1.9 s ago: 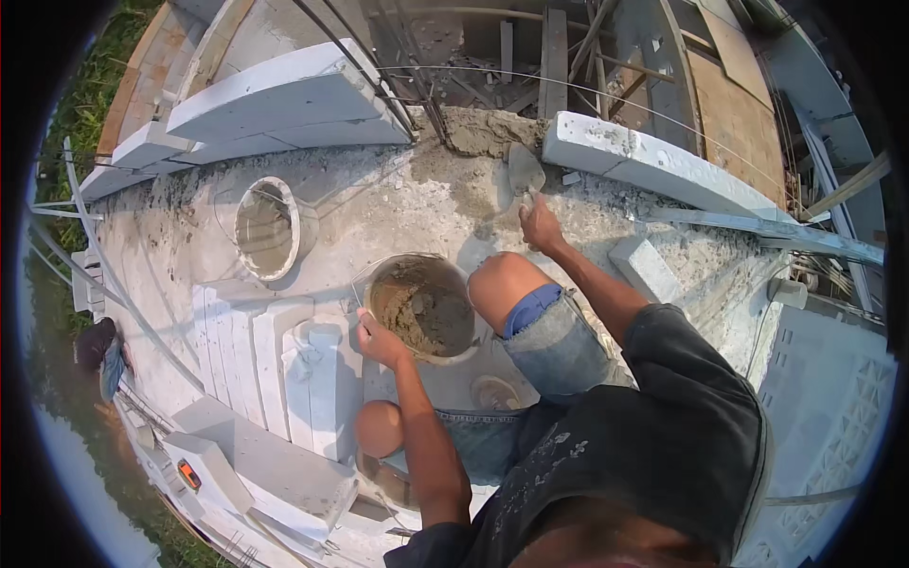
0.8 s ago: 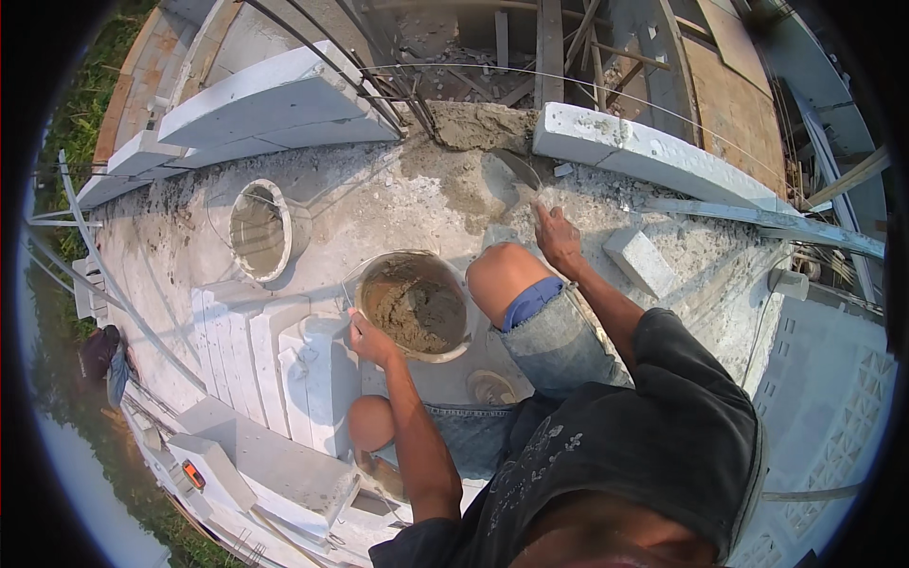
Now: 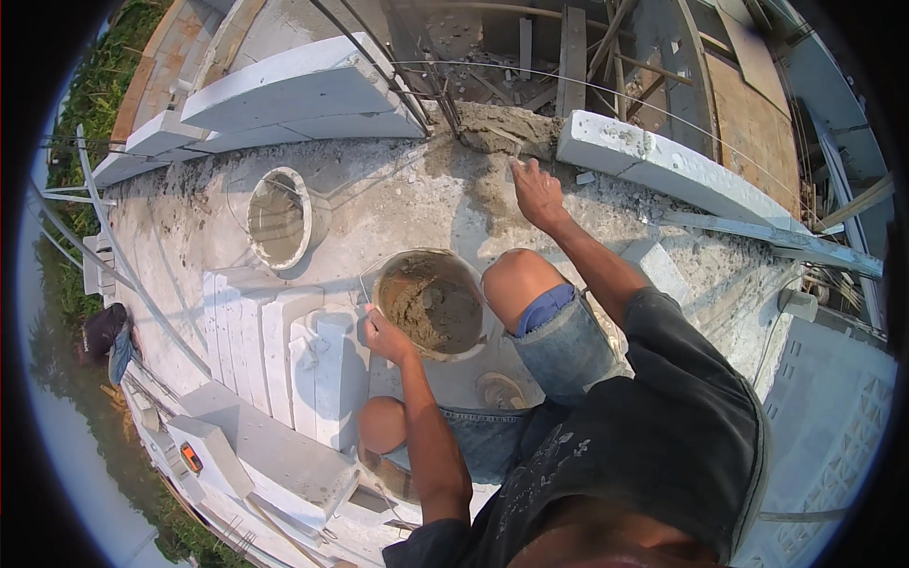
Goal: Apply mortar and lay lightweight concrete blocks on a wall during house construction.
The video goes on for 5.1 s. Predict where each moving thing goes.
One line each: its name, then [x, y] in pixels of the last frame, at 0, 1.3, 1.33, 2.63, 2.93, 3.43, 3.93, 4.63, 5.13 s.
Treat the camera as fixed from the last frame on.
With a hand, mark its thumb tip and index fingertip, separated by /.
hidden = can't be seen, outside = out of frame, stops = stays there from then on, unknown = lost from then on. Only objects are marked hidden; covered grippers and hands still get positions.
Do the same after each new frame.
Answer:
steel trowel with wooden handle: [513, 151] [530, 168] [522, 166] [533, 182] [539, 176] [479, 166] [507, 157] [456, 256] [421, 281]
left hand: [365, 305]/[383, 313] [367, 304]/[382, 306] [367, 305]/[380, 306] [371, 299]/[390, 305] [369, 300]/[387, 304] [366, 305]/[384, 309] [370, 297]/[386, 301] [365, 296]/[383, 300] [351, 313]/[363, 315]
right hand: [525, 187]/[513, 167] [525, 187]/[523, 184] [518, 184]/[516, 183] [540, 207]/[543, 200] [535, 197]/[536, 189] [483, 189]/[491, 178] [508, 184]/[519, 169] [509, 259]/[486, 239] [669, 310]/[682, 255]

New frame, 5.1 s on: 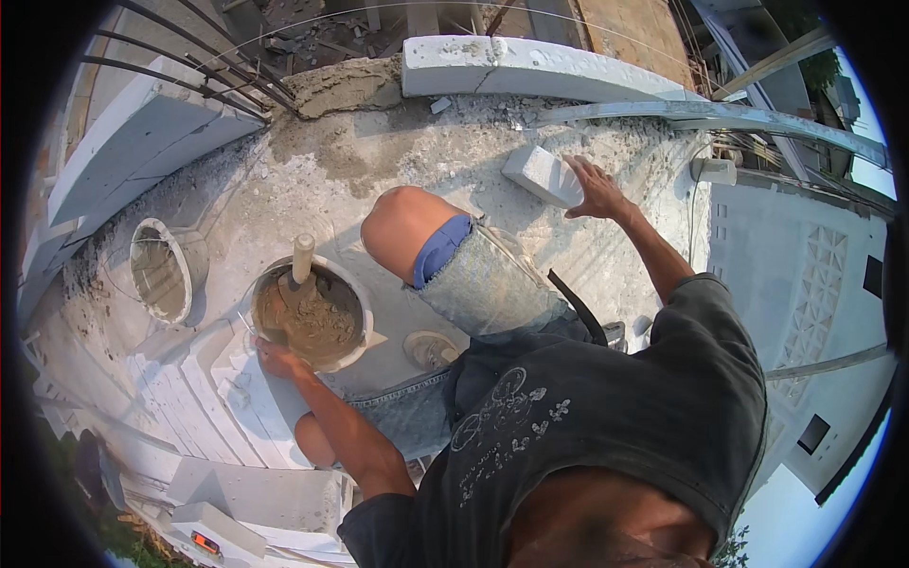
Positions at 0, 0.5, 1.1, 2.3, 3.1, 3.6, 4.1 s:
cut white concrete block: [544, 176] [474, 136] [321, 71] [355, 79] [349, 80] [337, 66] [320, 68]
right hand: [571, 211]/[568, 151] [505, 143]/[497, 92] [333, 73]/[323, 27] [373, 82]/[353, 43] [364, 82]/[322, 66] [359, 70]/[356, 29] [335, 84]/[337, 42]

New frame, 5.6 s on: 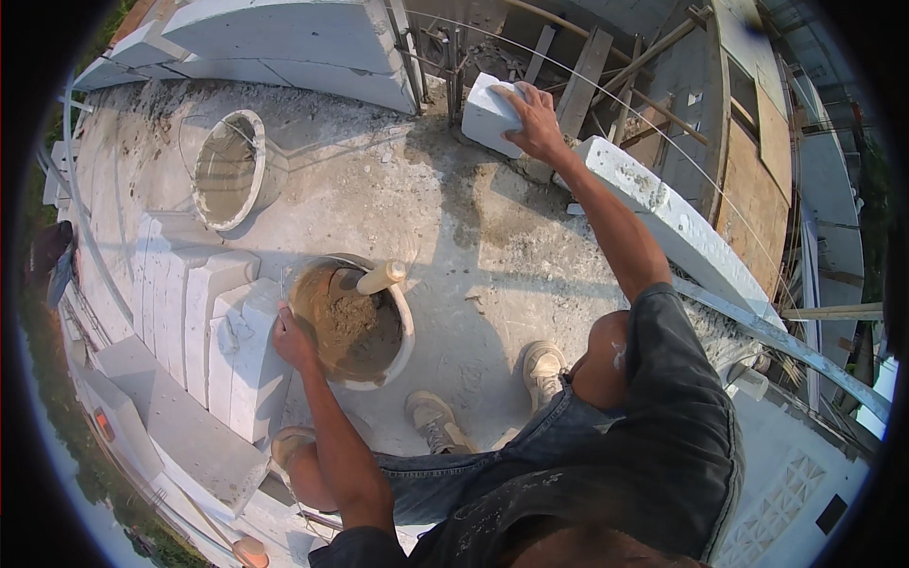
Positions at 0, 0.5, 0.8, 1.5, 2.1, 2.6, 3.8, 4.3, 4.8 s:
steel trowel with wooden handle: [369, 283] [369, 283] [369, 283] [369, 283] [369, 283] [369, 283] [416, 338] [430, 326] [620, 175]
bucket of brown mortar: [349, 321] [349, 321] [349, 321] [349, 321] [349, 321] [349, 321] [391, 306] [359, 313] [347, 321]
left hand: [282, 303]/[292, 311] [280, 304]/[292, 313] [281, 303]/[290, 313] [278, 301]/[294, 312] [281, 299]/[295, 307] [278, 297]/[295, 300] [346, 270]/[347, 269] [270, 303]/[281, 294] [455, 206]/[473, 196]
right hand: [508, 134]/[494, 87] [506, 139]/[503, 80] [510, 137]/[500, 81] [504, 136]/[498, 81] [476, 137]/[453, 106] [466, 150]/[446, 116] [457, 347]/[441, 324] [511, 332]/[495, 305] [671, 227]/[654, 211]

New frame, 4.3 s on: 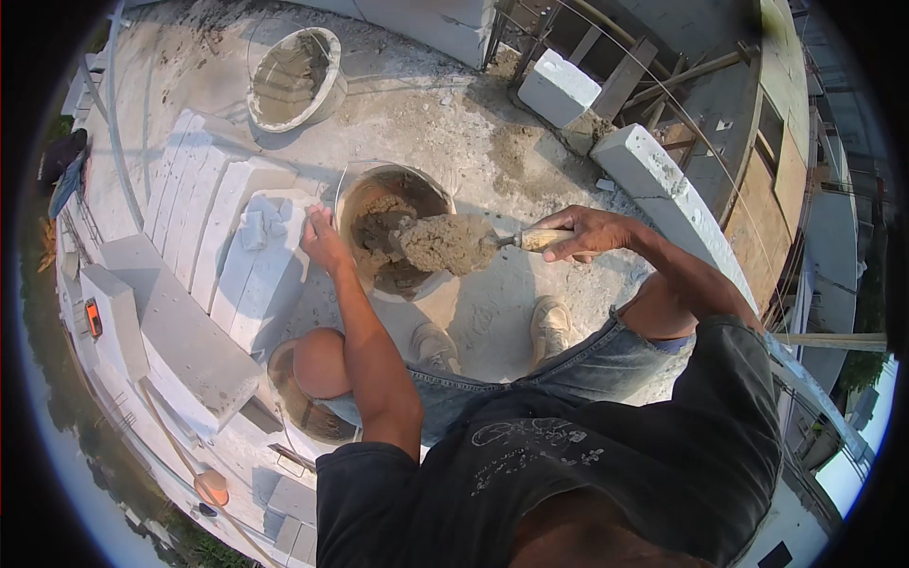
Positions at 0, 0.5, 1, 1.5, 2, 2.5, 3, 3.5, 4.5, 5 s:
steel trowel with wooden handle: [476, 243] [647, 153] [646, 138] [693, 192] [634, 159] [585, 174] [569, 154] [571, 169] [544, 199] [391, 235]
left hand: [313, 204]/[323, 200] [512, 149]/[524, 148] [562, 119]/[582, 131] [498, 129]/[522, 133] [225, 501]/[211, 442] [257, 439]/[246, 395] [175, 365]/[184, 314] [179, 382]/[187, 338] [181, 401]/[191, 357] [217, 493]/[209, 464]
right hand: [550, 259]/[534, 239] [690, 206]/[677, 194] [675, 192]/[680, 165] [689, 235]/[703, 215] [636, 214]/[655, 186] [606, 191]/[596, 192] [594, 171]/[583, 174] [594, 192]/[582, 196] [581, 244]/[583, 218] [404, 246]/[373, 245]

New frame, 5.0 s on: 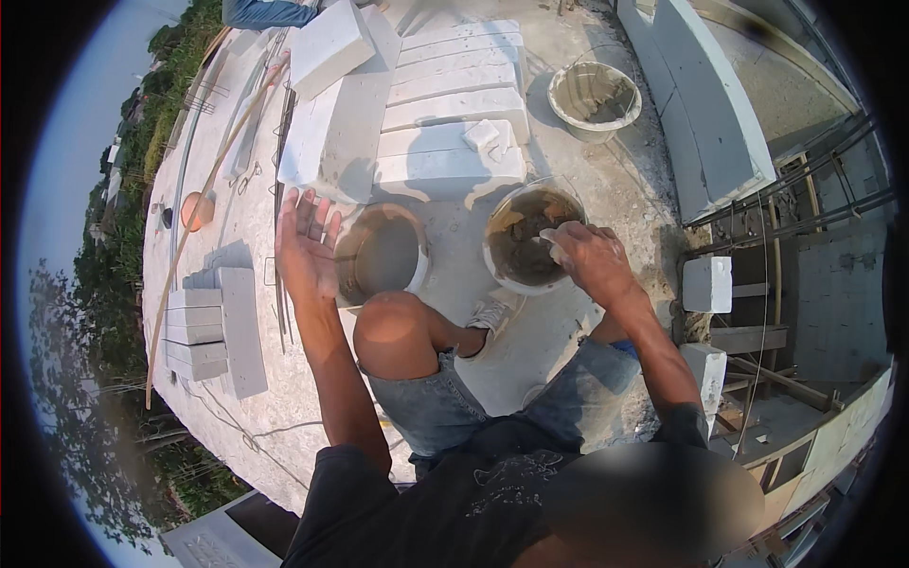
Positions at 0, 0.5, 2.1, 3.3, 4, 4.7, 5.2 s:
steel trowel with wooden handle: [547, 241] [576, 227] stops
small white block offcut: [481, 136] [484, 127] [732, 331] [704, 325] [696, 327] stops
left hand: [287, 199]/[299, 183] [414, 252]/[411, 228] [449, 204]/[452, 191] [435, 225]/[437, 214] [457, 212]/[458, 203] [460, 216]/[461, 207] [448, 215]/[444, 200]
right hand: [565, 253]/[552, 231] [486, 149]/[467, 129] [725, 341]/[740, 334] [686, 331]/[697, 326] [678, 319]/[691, 322] [679, 329]/[692, 327] [673, 326]/[689, 316]

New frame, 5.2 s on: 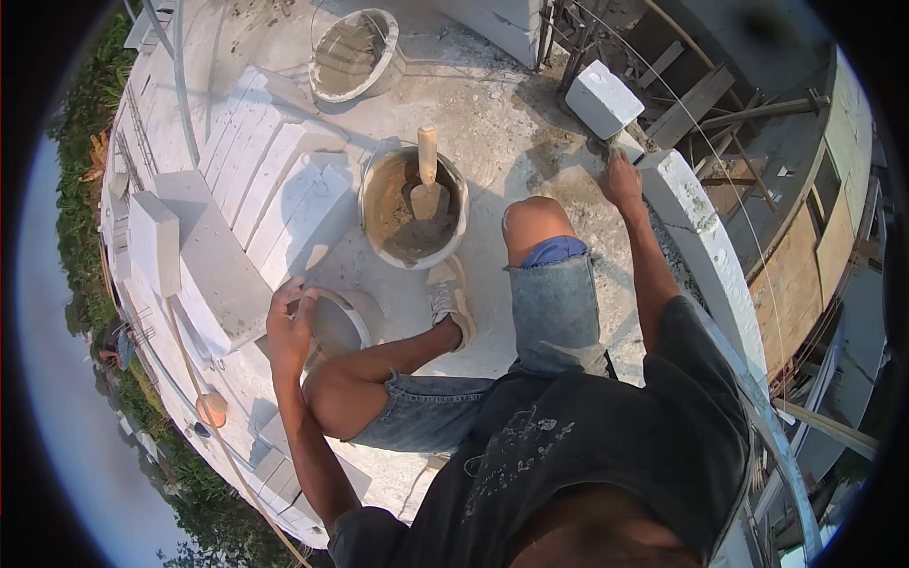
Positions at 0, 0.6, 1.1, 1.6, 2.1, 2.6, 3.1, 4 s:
steel trowel with wooden handle: [426, 180] [426, 180] [481, 184] [476, 212] [468, 231] [471, 191] [476, 194] [466, 254]
bucket of brown mortar: [413, 207] [418, 207] [471, 210] [474, 217] [449, 222] [445, 238] stops
left hand: [309, 290]/[301, 278] [375, 189]/[367, 191] [443, 175]/[424, 169] [431, 185]/[420, 185] [410, 209]/[393, 200] [426, 184]/[419, 177] [428, 187]/[423, 177] [423, 191]/[416, 184]
right hand: [604, 166]/[610, 144] [506, 232]/[491, 198] [513, 174]/[508, 157] [506, 220]/[508, 219] [503, 257]/[496, 236] [496, 230]/[496, 216] [490, 238]/[491, 224] [471, 271]/[480, 254]

